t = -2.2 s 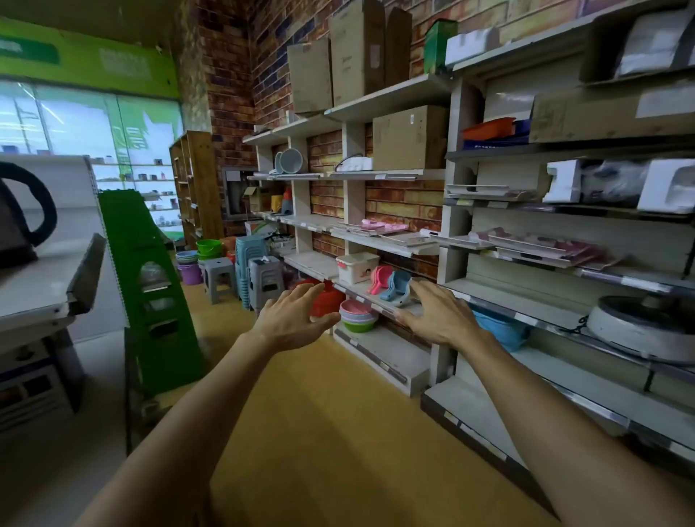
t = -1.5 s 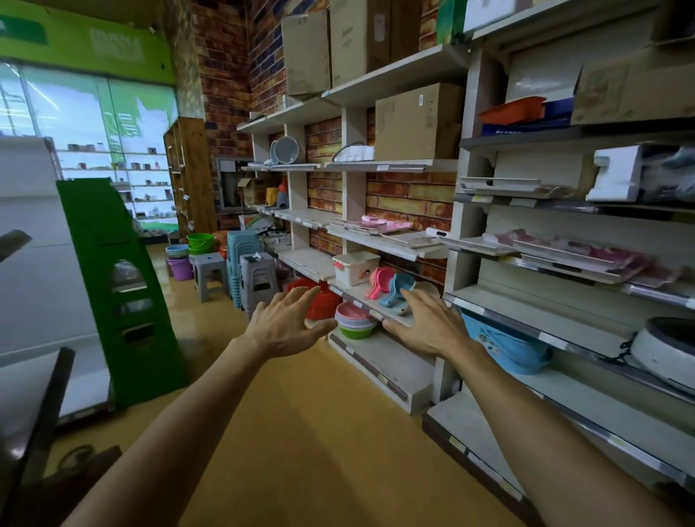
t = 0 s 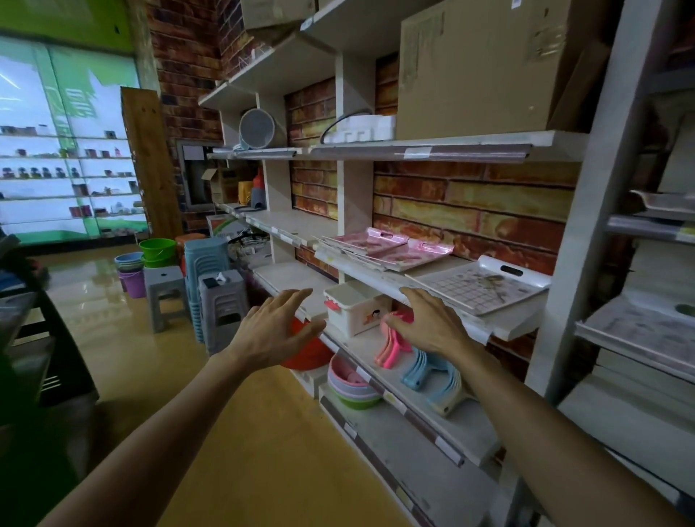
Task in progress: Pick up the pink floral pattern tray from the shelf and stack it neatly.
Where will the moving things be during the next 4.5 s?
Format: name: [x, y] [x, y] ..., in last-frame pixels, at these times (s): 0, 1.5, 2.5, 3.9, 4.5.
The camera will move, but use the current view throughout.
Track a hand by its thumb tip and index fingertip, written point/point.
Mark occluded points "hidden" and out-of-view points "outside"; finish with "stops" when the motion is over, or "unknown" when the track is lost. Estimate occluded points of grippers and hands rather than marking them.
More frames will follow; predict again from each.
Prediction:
pink floral tray: [367, 242] [352, 228] [349, 214] [341, 230] [339, 226]
left hand: [325, 320]/[313, 286] [345, 243]/[351, 238] [341, 214]/[344, 212] [338, 235]/[339, 235] [378, 245]/[376, 246]
right hand: [386, 315]/[400, 288] [381, 240]/[388, 241] [381, 228]/[376, 231] [366, 236]/[374, 236] [396, 235]/[397, 238]

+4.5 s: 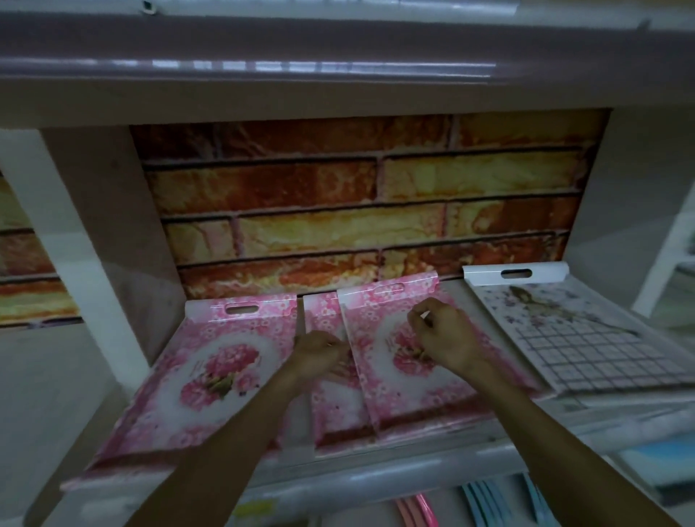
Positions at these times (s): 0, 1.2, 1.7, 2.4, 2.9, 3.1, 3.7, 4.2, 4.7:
pink floral tray: [418, 353] [369, 311] [251, 328] [208, 377] [208, 377] [216, 377] stops
pink floral tray: [337, 397] [337, 397] [337, 397] [337, 397] [337, 397] [337, 397] [371, 367] [369, 346] [278, 330]
left hand: [346, 352]/[350, 359] [303, 296]/[305, 290] [181, 349]/[188, 330] [151, 376]/[144, 376] [164, 367]/[153, 355] [221, 342]/[226, 341] [320, 335]/[308, 308] [313, 303]/[322, 305] [210, 302]/[209, 305]
right hand: [411, 312]/[411, 318] [434, 276]/[433, 289] [324, 301]/[330, 317] [276, 344]/[296, 332] [288, 344]/[304, 351] [329, 344]/[343, 356] [407, 342]/[426, 357] [432, 344]/[443, 351] [347, 324]/[350, 347]

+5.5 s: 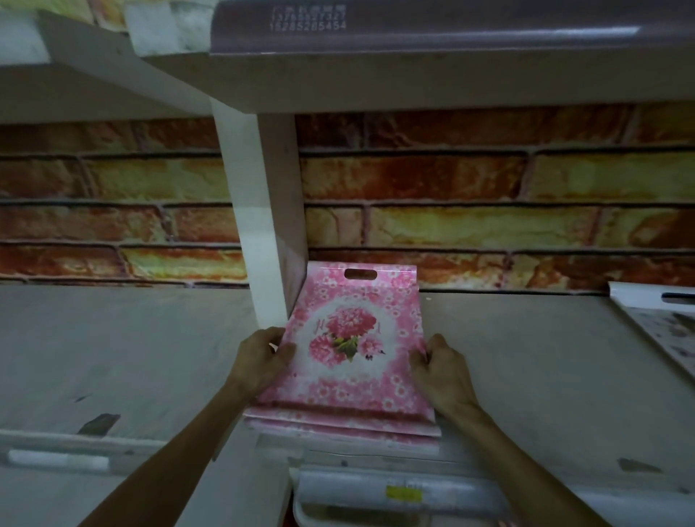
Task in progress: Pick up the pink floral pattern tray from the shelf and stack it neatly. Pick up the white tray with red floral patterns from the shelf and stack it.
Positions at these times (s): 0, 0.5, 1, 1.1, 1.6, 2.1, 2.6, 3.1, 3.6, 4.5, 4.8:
pink floral tray: [347, 343] [353, 356] [372, 327] stops
left hand: [294, 341]/[294, 337] [289, 352]/[292, 343] [343, 315]/[351, 314] [391, 314]/[404, 315] outside outside outside outside unknown
right hand: [414, 348]/[425, 359] [417, 360]/[427, 367] [492, 328]/[498, 345] [554, 323]/[559, 344] outside unknown

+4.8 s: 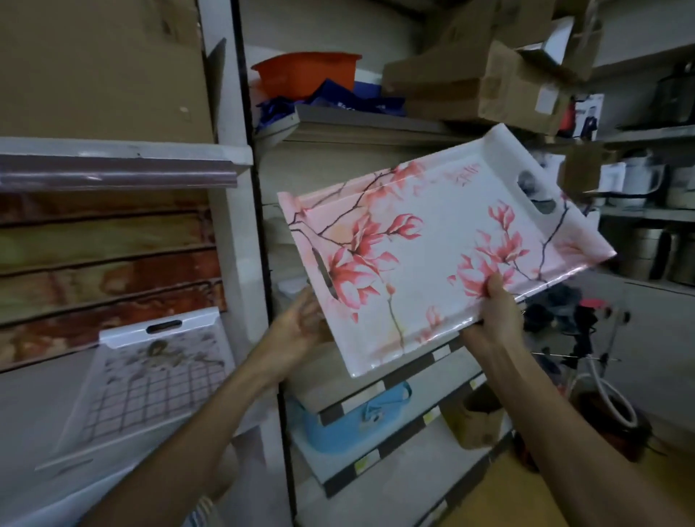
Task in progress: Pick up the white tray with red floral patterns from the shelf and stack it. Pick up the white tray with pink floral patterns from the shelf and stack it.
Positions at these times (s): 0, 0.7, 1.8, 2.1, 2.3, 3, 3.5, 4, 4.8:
white tray with red flowers: [434, 248] [287, 338] [138, 349] [146, 366] [145, 372] [167, 378] [102, 426] stops
white tray with pink flowers: [315, 211] [315, 211] [315, 211] [315, 211] [315, 211] [315, 211] [315, 211] [370, 204] [395, 204]
left hand: [332, 328]/[333, 291] [221, 301]/[236, 306] [88, 360]/[87, 370] [91, 378]/[89, 387] [94, 382]/[91, 384] [93, 377]/[93, 365] [245, 246]/[254, 244] [322, 209]/[333, 207] [376, 201]/[392, 198]
right hand: [484, 274]/[465, 269] [364, 298]/[358, 307] [213, 334]/[218, 326] [216, 356]/[222, 349] [215, 358]/[222, 355] [248, 324]/[248, 334] [324, 278]/[319, 280] [374, 262]/[369, 266] [420, 207]/[415, 200]

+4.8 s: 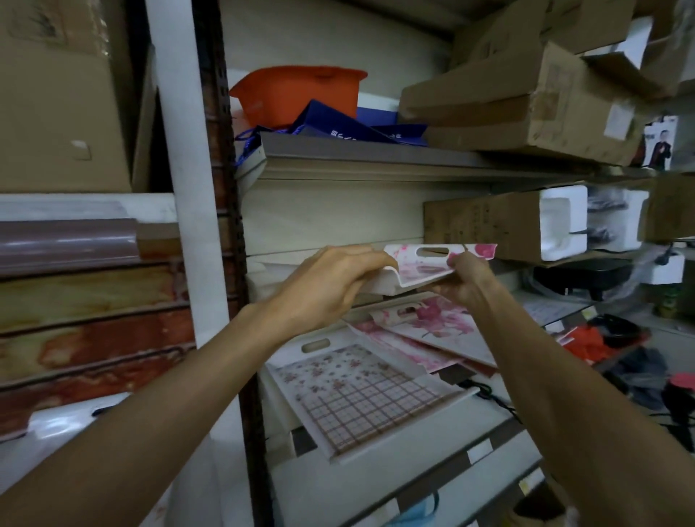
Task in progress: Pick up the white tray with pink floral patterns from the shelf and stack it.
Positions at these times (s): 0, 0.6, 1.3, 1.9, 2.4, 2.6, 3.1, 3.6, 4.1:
white tray with pink flowers: [407, 266] [386, 331] [294, 469] [101, 499] [86, 456] [92, 474] [94, 497] [85, 517] [113, 472]
left hand: [370, 273]/[396, 267] [345, 517]/[375, 465] [117, 449]/[143, 436] outside outside outside outside outside [48, 469]/[60, 458]
right hand: [444, 267]/[438, 256] [467, 338]/[459, 335] [356, 478]/[349, 487] [136, 472]/[139, 444] [129, 490]/[136, 450] [139, 503]/[145, 469] [143, 521]/[149, 491] [147, 501]/[171, 474] [254, 427]/[250, 421]

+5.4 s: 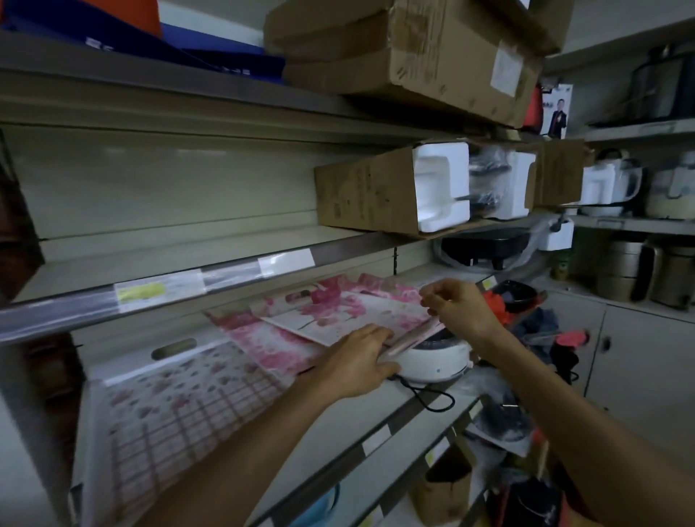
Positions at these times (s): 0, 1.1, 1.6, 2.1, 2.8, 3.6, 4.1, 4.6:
white tray with pink flowers: [353, 317] [361, 335] [375, 391] [249, 507] outside outside outside outside
left hand: [398, 365]/[391, 335] [363, 402]/[376, 375] outside/[364, 476] outside unknown
right hand: [429, 297]/[421, 296] [415, 295]/[413, 306] [419, 342]/[416, 348] [323, 397]/[322, 412] outside outside outside outside

